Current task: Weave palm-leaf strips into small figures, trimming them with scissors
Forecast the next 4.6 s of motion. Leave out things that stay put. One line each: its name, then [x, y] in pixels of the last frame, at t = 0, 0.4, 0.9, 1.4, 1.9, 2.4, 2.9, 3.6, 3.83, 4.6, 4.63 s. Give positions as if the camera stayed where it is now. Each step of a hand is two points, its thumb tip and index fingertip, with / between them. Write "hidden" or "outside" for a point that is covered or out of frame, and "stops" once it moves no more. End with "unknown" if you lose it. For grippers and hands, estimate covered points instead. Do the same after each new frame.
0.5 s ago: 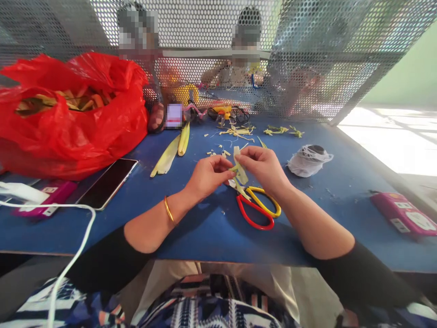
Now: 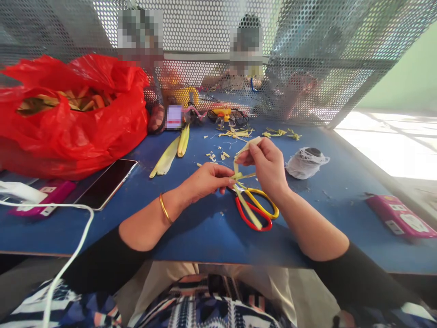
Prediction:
woven palm-leaf strips: [237, 176] [232, 176] [227, 166] [217, 157] [219, 156] [221, 156] [219, 159] [229, 171] [232, 177] [222, 156] [222, 156]
left hand: [242, 183]/[238, 185] [240, 178]/[232, 183] [230, 168]/[223, 173] [229, 157]/[223, 163] [227, 157]/[226, 159] [223, 154]/[224, 157] [231, 158]/[222, 161] [236, 172]/[234, 179] [242, 180]/[236, 188] [231, 160]/[228, 159] [231, 160]/[229, 160]
right hand: [249, 142]/[249, 151] [241, 148]/[238, 152] [236, 161]/[233, 168] [219, 182]/[210, 182] [218, 185]/[215, 192] [231, 159]/[232, 159] [227, 162]/[233, 174] [241, 149]/[244, 152] [227, 162]/[230, 172] [218, 174]/[224, 187] [218, 173]/[224, 187]

